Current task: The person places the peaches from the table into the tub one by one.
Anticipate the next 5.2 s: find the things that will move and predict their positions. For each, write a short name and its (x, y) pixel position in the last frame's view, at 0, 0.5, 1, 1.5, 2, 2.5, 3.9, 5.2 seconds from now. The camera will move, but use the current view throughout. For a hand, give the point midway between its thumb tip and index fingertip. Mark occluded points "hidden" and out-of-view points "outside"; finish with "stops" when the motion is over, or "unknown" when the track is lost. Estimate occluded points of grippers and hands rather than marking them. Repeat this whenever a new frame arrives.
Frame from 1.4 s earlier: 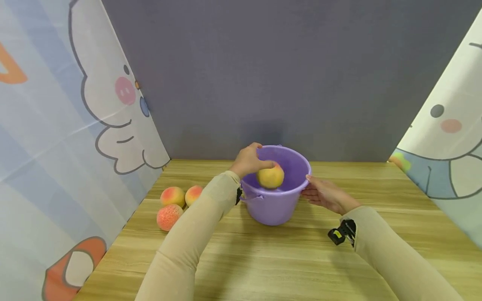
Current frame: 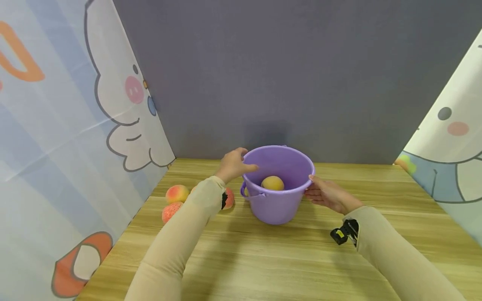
red speckled peach: (174, 215) (174, 215) (174, 215) (174, 215) (174, 215) (174, 215) (178, 212) (183, 211)
left hand: (252, 160) (236, 170) (228, 182) (213, 195) (187, 204) (174, 211) (180, 216) (185, 212)

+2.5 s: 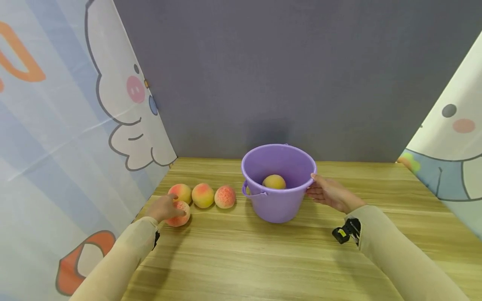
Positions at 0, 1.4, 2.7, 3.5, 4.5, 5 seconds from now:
red speckled peach: (178, 214) (180, 212) (186, 211) (186, 199) (190, 182) (189, 174)
left hand: (176, 210) (182, 215) (187, 211) (189, 200) (192, 180) (190, 170)

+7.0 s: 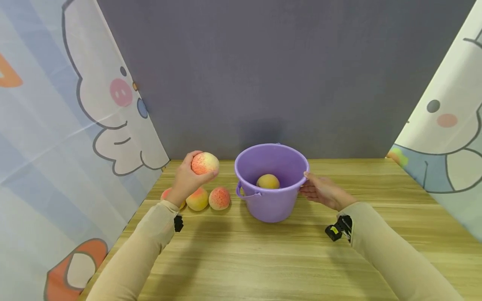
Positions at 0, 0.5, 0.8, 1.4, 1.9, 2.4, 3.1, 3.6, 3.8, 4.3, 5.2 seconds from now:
red speckled peach: (205, 166) (214, 165) (215, 164) (221, 162) (231, 160) (237, 160) (243, 157) (247, 157) (250, 159) (255, 160) (264, 161)
left hand: (207, 163) (216, 162) (217, 161) (224, 159) (235, 157) (241, 157) (246, 155) (252, 154) (254, 156) (261, 157) (272, 159)

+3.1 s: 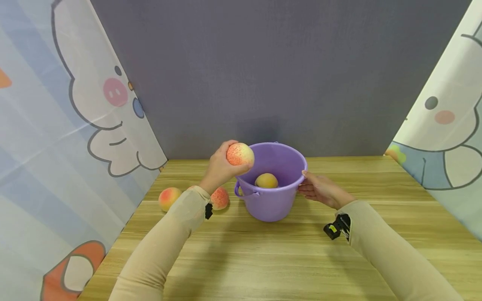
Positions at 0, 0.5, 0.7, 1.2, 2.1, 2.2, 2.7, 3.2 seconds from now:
red speckled peach: (240, 157) (245, 157) (247, 159) (253, 160) (262, 161) (263, 161) (260, 162) (265, 161)
left hand: (244, 154) (249, 154) (251, 155) (259, 156) (269, 159) (269, 159) (263, 162) (268, 161)

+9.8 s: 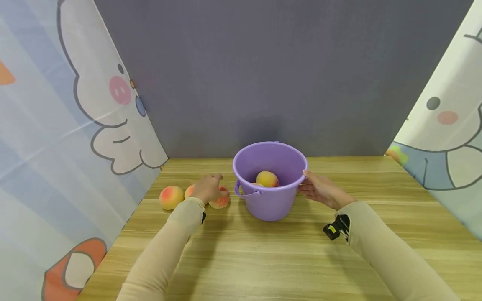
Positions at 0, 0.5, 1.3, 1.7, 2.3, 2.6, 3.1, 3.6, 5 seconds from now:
left hand: (223, 188) (222, 195) (224, 197) (224, 197) (224, 198) (224, 198) (222, 200) (222, 200) (218, 190)

